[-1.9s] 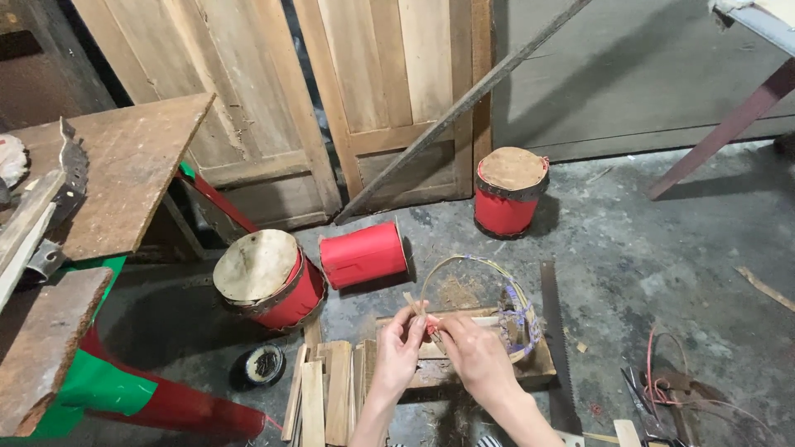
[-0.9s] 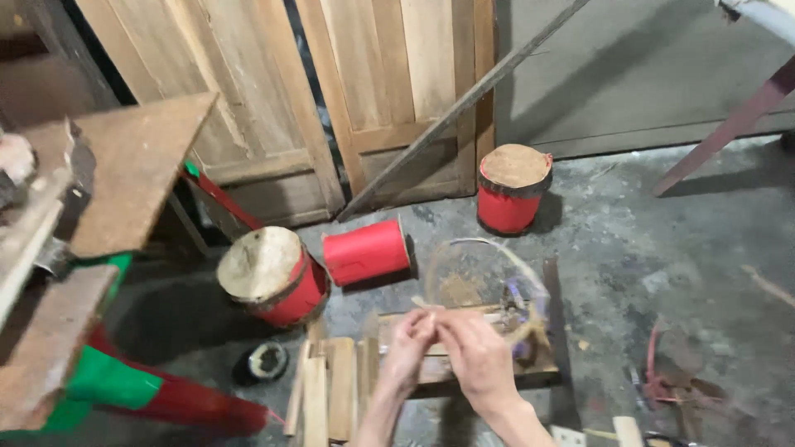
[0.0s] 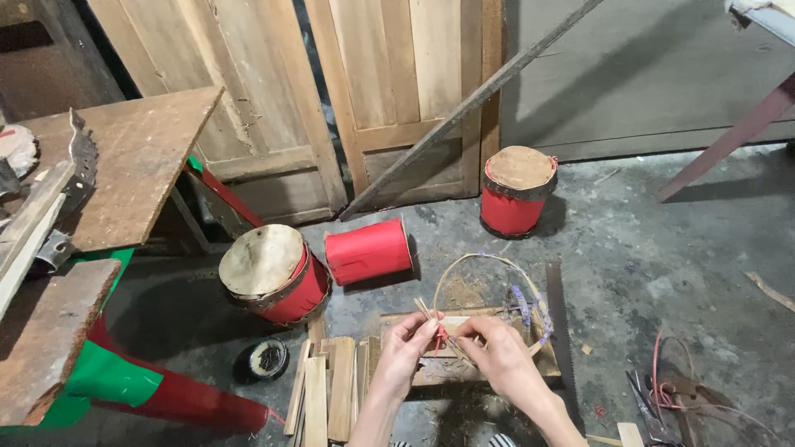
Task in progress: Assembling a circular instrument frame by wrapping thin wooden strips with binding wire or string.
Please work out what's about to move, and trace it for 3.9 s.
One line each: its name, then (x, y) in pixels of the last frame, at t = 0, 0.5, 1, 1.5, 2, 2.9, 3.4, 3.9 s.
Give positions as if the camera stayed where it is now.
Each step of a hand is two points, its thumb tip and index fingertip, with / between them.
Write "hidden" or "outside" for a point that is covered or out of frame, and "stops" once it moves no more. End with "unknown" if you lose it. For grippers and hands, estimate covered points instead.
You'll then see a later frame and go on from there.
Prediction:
hoop of thin wooden strips with red and purple ties: (522, 273) (525, 279) (532, 284) (534, 281) (531, 284) (529, 286) (513, 291) (520, 285)
left hand: (437, 321)/(445, 316) (442, 323)/(451, 316) (445, 323)/(454, 321) (450, 324)/(456, 314) (444, 320)/(444, 308) (452, 344)/(449, 343) (443, 341)/(442, 340) (444, 337)/(441, 349)
right hand: (460, 340)/(459, 343) (462, 336)/(457, 341) (466, 336)/(460, 334) (465, 336)/(459, 335) (455, 346)/(448, 327) (457, 349)/(450, 333) (454, 346)/(447, 325) (450, 348)/(443, 327)

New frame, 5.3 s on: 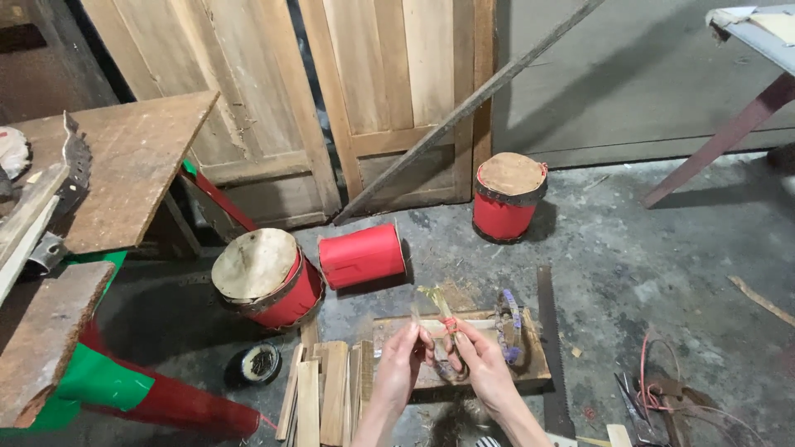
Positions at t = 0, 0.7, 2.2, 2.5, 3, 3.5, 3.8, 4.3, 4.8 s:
hoop of thin wooden strips with red and purple ties: (435, 335) (504, 286) (524, 306) (524, 306) (517, 299) (520, 300) (470, 311) (438, 383) (386, 396)
left hand: (418, 324)/(429, 342) (430, 333)/(424, 330) (437, 337)/(436, 336) (437, 338)/(437, 337) (435, 338)/(435, 335) (432, 334)/(428, 323) (432, 333)/(433, 334) (425, 334)/(426, 335) (428, 334)/(427, 333)
right hand: (456, 333)/(442, 317) (449, 340)/(445, 312) (445, 349)/(447, 321) (445, 348)/(446, 325) (441, 348)/(440, 326) (443, 343)/(441, 324) (447, 342)/(436, 326) (449, 338)/(434, 337) (457, 342)/(450, 343)

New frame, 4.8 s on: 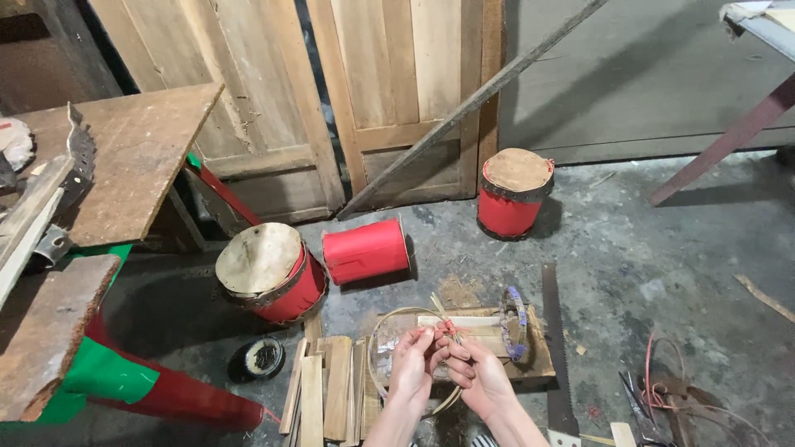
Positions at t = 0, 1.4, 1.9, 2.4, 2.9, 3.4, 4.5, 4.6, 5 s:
hoop of thin wooden strips with red and purple ties: (388, 391) (460, 307) (507, 274) (439, 311) (443, 330) (469, 316) (429, 318) (434, 310) (464, 271)
left hand: (430, 330)/(429, 329) (437, 333)/(438, 333) (430, 327)/(430, 315) (398, 299)/(405, 295) (409, 311)/(411, 302) (414, 295)/(419, 290) (371, 276)/(379, 275) (373, 268)/(379, 266) (363, 271)/(383, 282)
right hand: (459, 338)/(452, 339) (443, 343)/(443, 337) (449, 344)/(443, 327) (432, 357)/(428, 333) (435, 355)/(423, 337) (440, 372)/(434, 362) (411, 403)/(403, 423) (410, 413)/(413, 430) (441, 388)/(438, 382)

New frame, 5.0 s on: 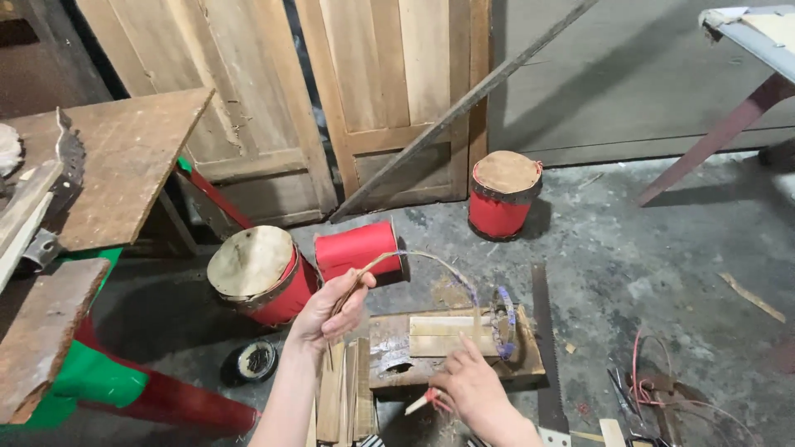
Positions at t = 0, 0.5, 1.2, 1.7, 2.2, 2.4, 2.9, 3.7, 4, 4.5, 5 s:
hoop of thin wooden strips with red and purple ties: (455, 273) (423, 232) (402, 261) (408, 246) (407, 244) (411, 251) (430, 323) (430, 377) (429, 396) (430, 405) (419, 416)
left hand: (355, 274)/(374, 285) (345, 275)/(363, 272) (426, 310)/(440, 303) (387, 302)/(362, 272) (351, 296)/(359, 281) (351, 300)/(363, 285) (350, 285)/(388, 291) (337, 270)/(348, 305) (366, 270)/(367, 313) (390, 265)/(380, 306) (409, 269)/(385, 303)
right hand: (434, 389)/(430, 384) (464, 354)/(439, 338) (429, 346)/(423, 361) (499, 340)/(507, 359) (516, 308)/(485, 306) (524, 308)/(510, 279) (527, 305)/(510, 302) (523, 292)/(496, 269) (497, 306)/(468, 290) (474, 322)/(442, 313) (458, 335)/(426, 334)

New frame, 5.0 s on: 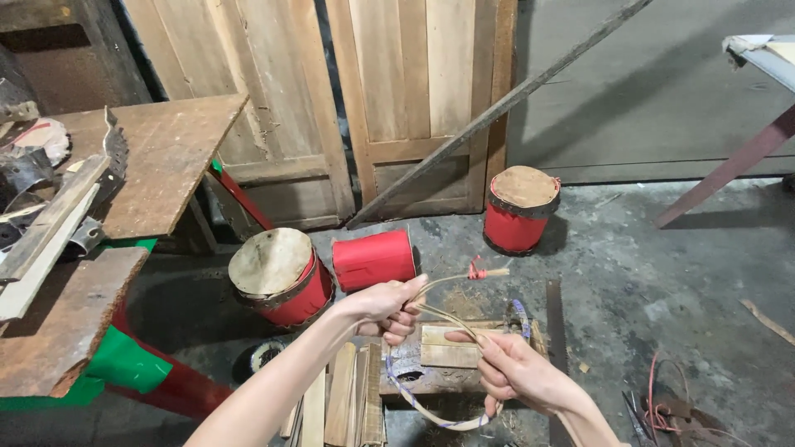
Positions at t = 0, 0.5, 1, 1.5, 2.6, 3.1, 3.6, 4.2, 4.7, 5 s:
hoop of thin wooden strips with red and purple ties: (435, 420) (424, 433) (410, 433) (410, 434) (486, 435) (490, 383) (486, 387) (458, 401) (445, 410) (439, 403)
left hand: (430, 275)/(405, 306) (441, 296)/(412, 329) (443, 314)/(426, 355) (439, 317)/(415, 357) (434, 331)/(428, 370) (411, 307)/(418, 342) (420, 314)/(429, 354) (436, 327)/(418, 368) (441, 339)/(417, 375) (437, 343)/(410, 373)
right hand: (476, 341)/(443, 339) (469, 361)/(435, 361) (468, 368)/(437, 373) (471, 367)/(440, 371) (475, 341)/(468, 347) (532, 313)/(505, 304) (502, 325)/(523, 288) (457, 351)/(465, 287) (467, 356)/(448, 332) (456, 356)/(448, 338)

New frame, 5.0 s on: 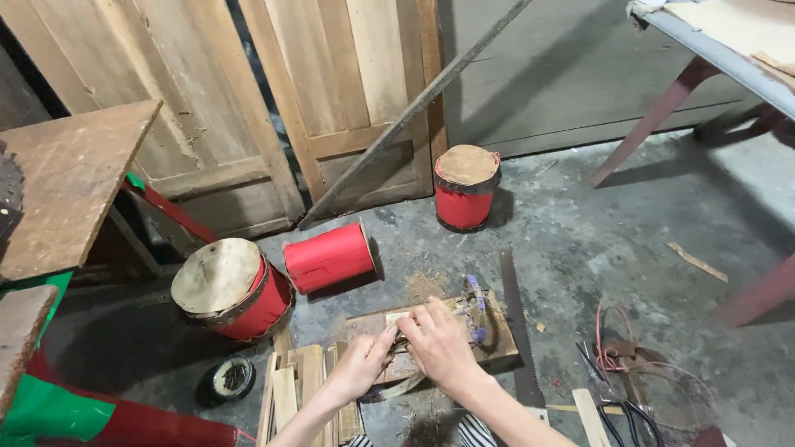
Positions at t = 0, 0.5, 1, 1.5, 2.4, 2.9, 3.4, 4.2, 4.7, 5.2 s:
hoop of thin wooden strips with red and purple ties: (402, 387) (409, 372) (417, 409) (418, 390) (425, 409) (420, 374) (423, 379) (413, 357) (396, 361) (392, 335)
left hand: (394, 330)/(371, 364) (386, 325)/(370, 359) (389, 321)/(394, 345) (388, 353)/(385, 365) (400, 305)/(398, 329) (370, 289)/(381, 306) (383, 283)/(380, 306) (363, 251)/(364, 277) (330, 251)/(338, 271) (324, 267)/(341, 252)
right hand: (415, 339)/(404, 323) (413, 322)/(402, 325) (423, 321)/(419, 328) (435, 327)/(409, 329) (437, 314)/(431, 315) (441, 294)/(440, 291) (449, 298)/(443, 296) (447, 248)/(432, 223) (460, 252)/(444, 241) (478, 249)/(458, 228)

